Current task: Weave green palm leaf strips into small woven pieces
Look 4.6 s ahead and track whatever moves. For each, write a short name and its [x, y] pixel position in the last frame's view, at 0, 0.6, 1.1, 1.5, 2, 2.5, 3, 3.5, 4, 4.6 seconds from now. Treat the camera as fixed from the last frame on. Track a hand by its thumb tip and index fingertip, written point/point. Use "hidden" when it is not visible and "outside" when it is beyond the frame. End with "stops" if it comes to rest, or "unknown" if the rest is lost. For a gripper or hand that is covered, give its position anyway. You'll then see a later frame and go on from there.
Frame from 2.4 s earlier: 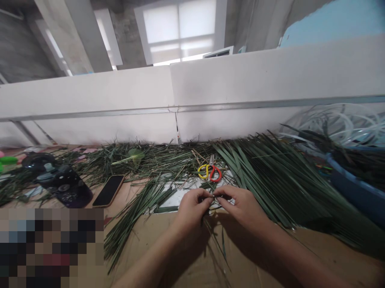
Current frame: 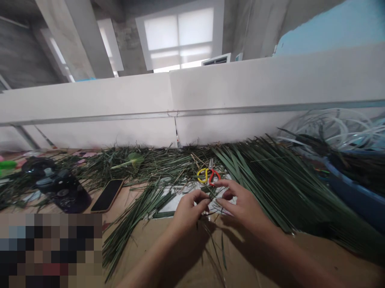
left hand: [209, 203]/[210, 205] [211, 207]/[214, 209] [212, 206]/[214, 210] [209, 204]/[210, 205] [217, 204]/[212, 204] [213, 202]/[211, 203] [213, 204]/[211, 204] [213, 205]/[211, 203] [213, 207]/[214, 202] [210, 203]/[215, 200]
right hand: [220, 200]/[214, 186] [216, 203]/[213, 204] [219, 203]/[216, 205] [215, 200]/[213, 201] [214, 199]/[212, 196] [217, 198]/[215, 201] stops

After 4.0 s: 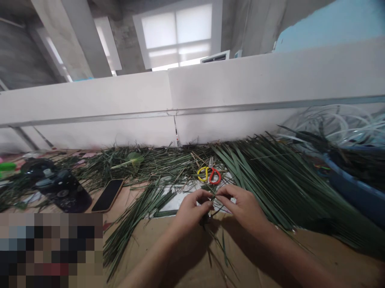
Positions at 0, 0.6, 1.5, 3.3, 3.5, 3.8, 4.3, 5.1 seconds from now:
woven green palm leaf piece: [211, 205] [210, 205] [210, 207] [209, 203] [209, 204] [210, 205] [203, 206] [206, 204]
left hand: [213, 205]/[215, 200] [210, 201]/[215, 198] [216, 203]/[212, 207] [212, 202]/[211, 204] [213, 202]/[213, 205] [217, 204]/[212, 207] [201, 184]/[198, 190] [205, 193]/[201, 191]
right hand: [219, 196]/[217, 200] [218, 196]/[217, 200] [216, 200]/[210, 202] [219, 194]/[214, 194] [218, 193]/[220, 204] [217, 194]/[221, 200] [218, 190]/[222, 194] [218, 189]/[218, 192]

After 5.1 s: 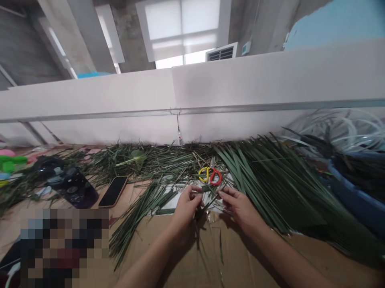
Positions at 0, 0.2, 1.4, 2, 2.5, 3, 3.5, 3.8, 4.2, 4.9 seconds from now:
left hand: [206, 195]/[202, 192] [207, 201]/[207, 197] [211, 200]/[208, 200] [213, 202]/[208, 198] [214, 205]/[210, 203] [213, 206]/[208, 201] [215, 206]/[211, 202] [213, 201]/[209, 200] stops
right hand: [218, 192]/[218, 194] [218, 192]/[219, 195] [217, 198]/[214, 199] [215, 199]/[213, 197] [219, 197]/[214, 197] [216, 201]/[212, 200] [217, 201]/[211, 201] [215, 203]/[208, 199] [215, 203]/[206, 192] [212, 207]/[209, 199]

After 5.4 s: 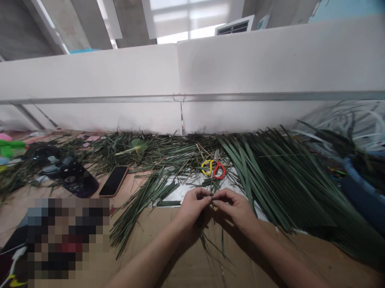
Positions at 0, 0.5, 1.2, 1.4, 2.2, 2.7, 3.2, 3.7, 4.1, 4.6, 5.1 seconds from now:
left hand: [215, 198]/[210, 196] [214, 197]/[209, 195] [210, 201]/[213, 199] [210, 201]/[214, 201] [210, 203]/[214, 203] [213, 203]/[214, 202] [215, 204]/[214, 203] [213, 202]/[213, 202] [217, 201]/[212, 202] stops

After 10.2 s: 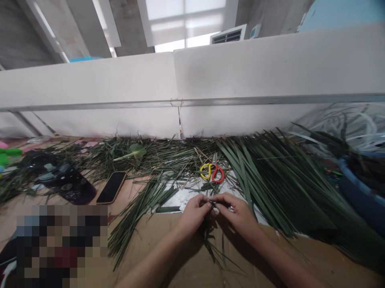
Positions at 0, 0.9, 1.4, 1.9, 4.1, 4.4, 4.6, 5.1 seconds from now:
left hand: [216, 204]/[211, 205] [216, 206]/[210, 206] [219, 216]/[213, 208] [212, 212]/[213, 208] [214, 211]/[212, 208] unknown
right hand: [217, 204]/[210, 202] [215, 205]/[213, 204] [217, 203]/[216, 203] [215, 204]/[217, 205] [217, 205]/[216, 205] [217, 205]/[216, 206] [216, 207]/[216, 209] [216, 203]/[215, 202]

